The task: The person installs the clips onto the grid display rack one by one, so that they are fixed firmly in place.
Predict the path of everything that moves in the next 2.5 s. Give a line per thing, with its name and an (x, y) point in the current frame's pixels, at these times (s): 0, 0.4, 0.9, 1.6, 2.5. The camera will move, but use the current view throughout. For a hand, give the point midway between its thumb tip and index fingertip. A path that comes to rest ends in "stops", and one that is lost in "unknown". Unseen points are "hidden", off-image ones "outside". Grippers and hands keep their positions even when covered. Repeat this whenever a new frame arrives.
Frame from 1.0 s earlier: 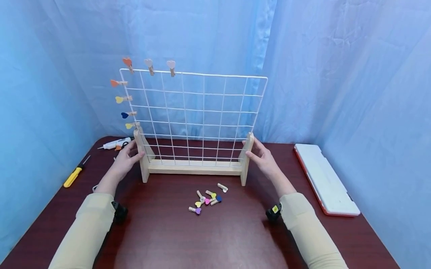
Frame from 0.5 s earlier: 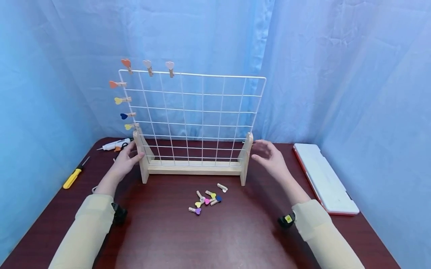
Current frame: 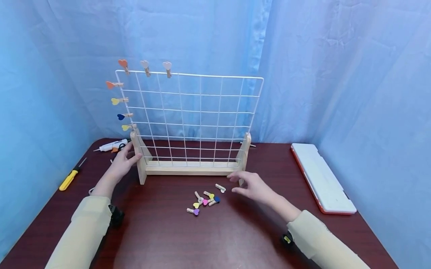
white heart clip: (221, 188) (220, 188) (224, 187) (226, 141) (193, 67)
right hand: (234, 182) (224, 190) (227, 187) (225, 139) (195, 62)

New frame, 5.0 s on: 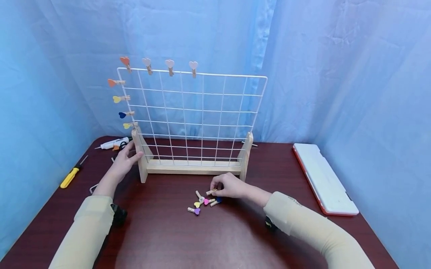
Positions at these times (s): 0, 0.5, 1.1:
yellow heart clip: (211, 192) (217, 160) (228, 78)
right hand: (216, 191) (218, 157) (231, 72)

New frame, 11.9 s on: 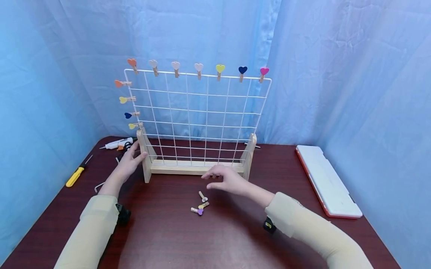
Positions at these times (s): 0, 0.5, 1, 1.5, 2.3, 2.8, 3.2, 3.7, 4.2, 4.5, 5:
white heart clip: (203, 197) (203, 197) (206, 191) (210, 180) (259, 120) (277, 95) (272, 94) stops
right hand: (208, 181) (204, 197) (207, 192) (216, 179) (266, 118) (286, 93) (280, 93) (284, 93) (244, 142) (216, 176) (202, 203)

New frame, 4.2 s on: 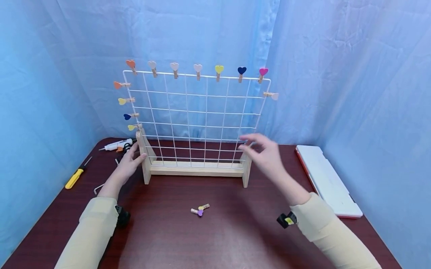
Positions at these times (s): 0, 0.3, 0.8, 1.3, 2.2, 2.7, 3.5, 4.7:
yellow heart clip: (203, 207) (203, 207) (202, 206) (202, 206) (239, 163) (269, 129) (269, 109) (266, 110)
right hand: (243, 143) (216, 177) (202, 204) (203, 206) (240, 164) (275, 130) (276, 111) (237, 150)

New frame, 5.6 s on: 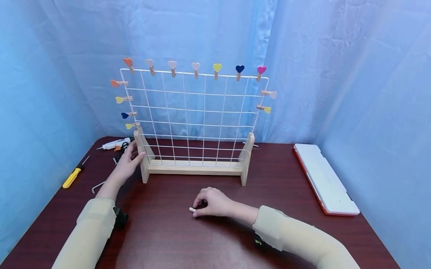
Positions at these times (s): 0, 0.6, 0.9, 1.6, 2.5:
purple heart clip: (195, 211) (202, 209) (219, 183) (267, 125) (259, 122)
right hand: (198, 211) (206, 206) (223, 179) (273, 125) (264, 122)

